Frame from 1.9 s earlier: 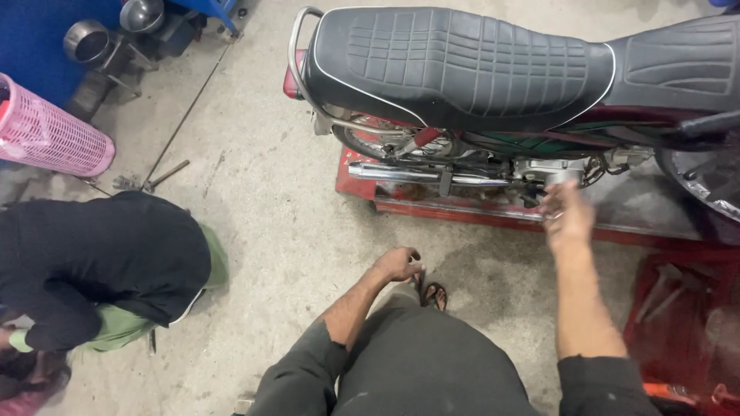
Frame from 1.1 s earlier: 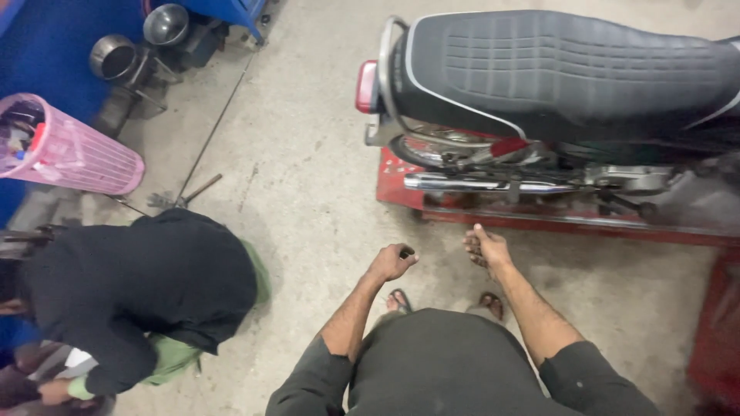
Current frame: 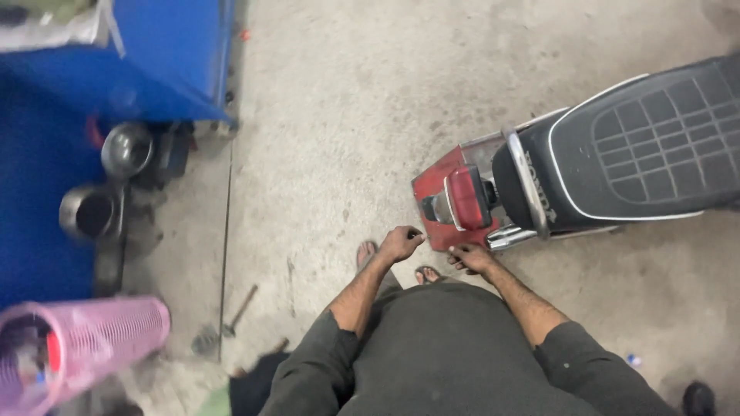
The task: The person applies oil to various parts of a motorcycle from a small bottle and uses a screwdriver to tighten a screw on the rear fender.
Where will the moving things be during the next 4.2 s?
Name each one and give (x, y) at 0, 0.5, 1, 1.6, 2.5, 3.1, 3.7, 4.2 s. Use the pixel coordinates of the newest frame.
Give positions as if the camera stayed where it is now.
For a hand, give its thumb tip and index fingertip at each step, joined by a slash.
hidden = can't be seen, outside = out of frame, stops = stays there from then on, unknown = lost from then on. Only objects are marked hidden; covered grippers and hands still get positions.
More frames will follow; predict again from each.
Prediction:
left hand: (425, 235)/(422, 234) (397, 177)/(399, 177) (421, 153)/(423, 157) (447, 154)/(454, 159) (463, 156)/(462, 160) (466, 153)/(467, 175) (466, 164)/(463, 169) (466, 162)/(465, 166)
right hand: (448, 248)/(450, 252) (426, 194)/(426, 205) (429, 178)/(428, 185) (444, 163)/(444, 183) (459, 155)/(465, 172) (455, 151)/(458, 172) (452, 155)/(454, 171) (452, 158)/(455, 172)

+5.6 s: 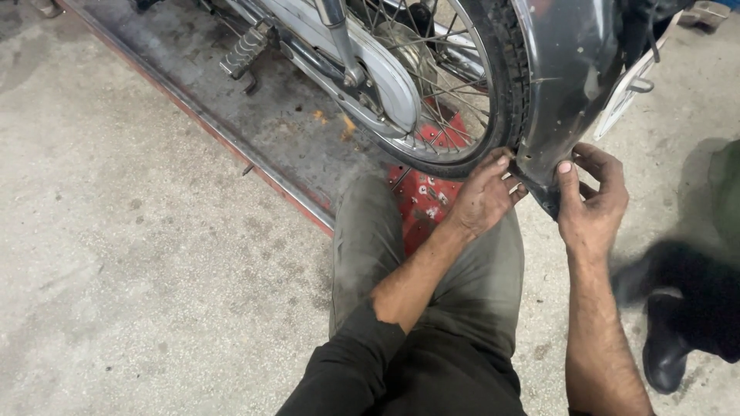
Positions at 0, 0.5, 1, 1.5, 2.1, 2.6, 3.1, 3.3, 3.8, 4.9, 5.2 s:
black rubber mud flap: (546, 199) (546, 199) (546, 199) (546, 199) (546, 199) (551, 196) (565, 189) (573, 188) (553, 196) (587, 185) (555, 192)
left hand: (508, 161)/(509, 156) (517, 150)/(526, 148) (510, 157)/(529, 153) (511, 159)/(527, 149) (529, 153)/(512, 174) (524, 152)/(526, 150) (529, 151)/(530, 155) (529, 150)/(530, 152) (526, 152)/(525, 149) (528, 150)/(526, 145) (505, 144)/(515, 144)
right hand: (566, 163)/(579, 148) (568, 163)/(582, 148) (570, 163)/(583, 149) (572, 163)/(585, 149) (613, 183)/(605, 180) (591, 175)/(574, 178) (601, 177)/(598, 175) (610, 173)/(606, 169) (582, 178)/(573, 177) (592, 176)/(600, 165) (598, 178)/(572, 175)

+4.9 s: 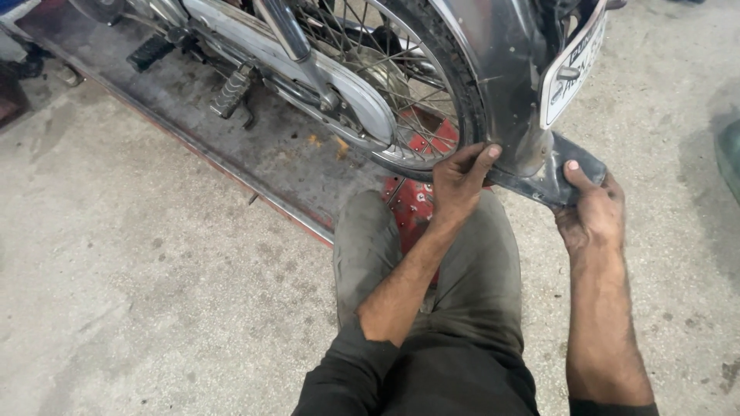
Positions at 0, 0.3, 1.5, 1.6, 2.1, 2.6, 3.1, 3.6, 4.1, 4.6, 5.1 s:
black rubber mud flap: (567, 176) (542, 186) (535, 190) stops
left hand: (495, 150)/(495, 145) (474, 148)/(486, 146) (474, 160)/(483, 148) (479, 157)/(489, 143) (450, 210)/(453, 192) (443, 196)/(451, 187) (427, 204)/(421, 193) (394, 127)/(397, 121) (386, 90)/(409, 119) unknown
right hand: (564, 166)/(572, 155) (577, 167)/(554, 168) (516, 213)/(520, 208) (499, 206)/(504, 196) (445, 192)/(445, 183) (443, 211)/(421, 210) (452, 183)/(434, 189) (420, 145)/(416, 125) (401, 74)/(393, 82) unknown

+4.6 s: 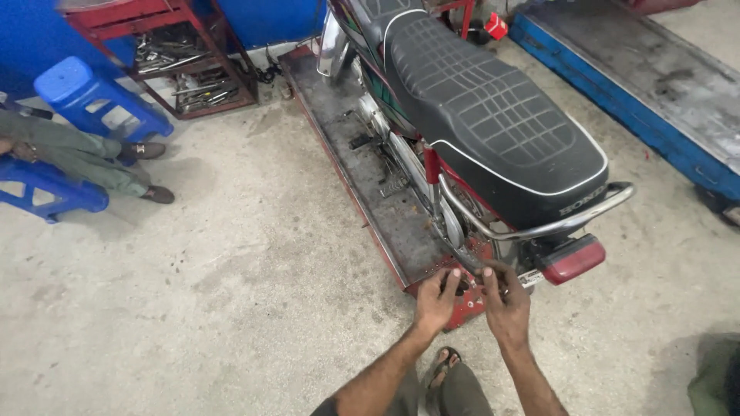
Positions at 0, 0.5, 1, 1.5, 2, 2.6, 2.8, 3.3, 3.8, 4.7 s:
left hand: (457, 271)/(463, 279) (483, 269)/(487, 272) (561, 229)/(549, 228) (680, 160)/(648, 138) (664, 107)/(627, 97) outside outside outside outside outside
right hand: (488, 272)/(484, 265) (544, 267)/(537, 260) (622, 240)/(608, 237) outside/(730, 195) outside outside outside outside outside outside

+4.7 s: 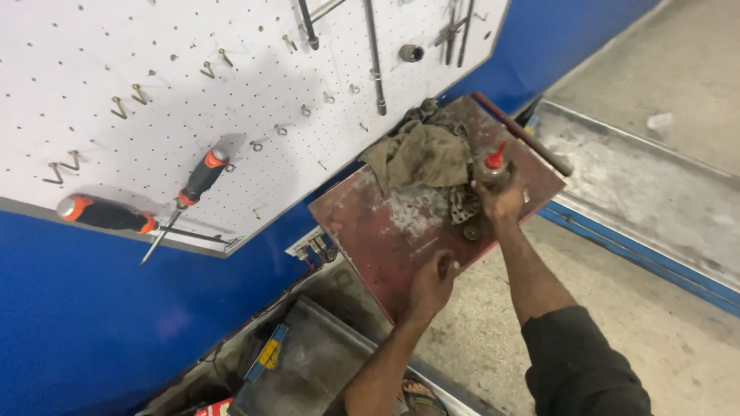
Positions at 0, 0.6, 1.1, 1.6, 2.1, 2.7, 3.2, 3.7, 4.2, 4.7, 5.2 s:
small oil bottle with red nozzle: (494, 170) (424, 344) outside outside hidden outside outside outside outside outside outside
left hand: (453, 264)/(448, 253) (377, 408)/(380, 389) outside outside unknown
right hand: (475, 176)/(507, 161) (398, 361)/(432, 325) outside outside unknown

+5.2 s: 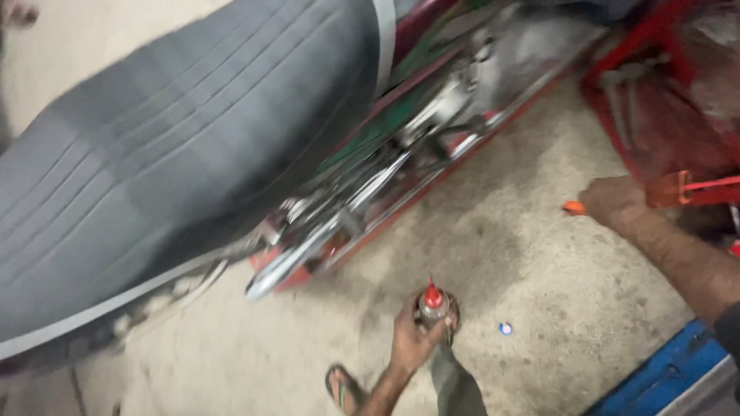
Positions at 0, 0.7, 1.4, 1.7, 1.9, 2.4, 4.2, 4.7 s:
small oil bottle with red nozzle: (432, 305) outside (238, 389) (237, 377) (229, 349) (216, 296) hidden (243, 301)
orange air blow gun on red hose: (585, 207) (223, 289) (196, 289) (229, 274) (280, 276) (361, 298) (317, 309) (357, 316)
left hand: (449, 318)/(433, 293) outside/(237, 404) (249, 394)/(233, 374) (248, 383)/(233, 361) (238, 353)/(228, 336) (232, 296)/(221, 289) (247, 282)/(214, 272) (243, 299)/(238, 295)
right hand: (594, 206)/(593, 212) (246, 283)/(246, 275) (205, 296)/(232, 269) (244, 276)/(256, 254) (282, 281)/(302, 257) (375, 298)/(384, 301) (331, 307)/(340, 310) (366, 323)/(374, 314)

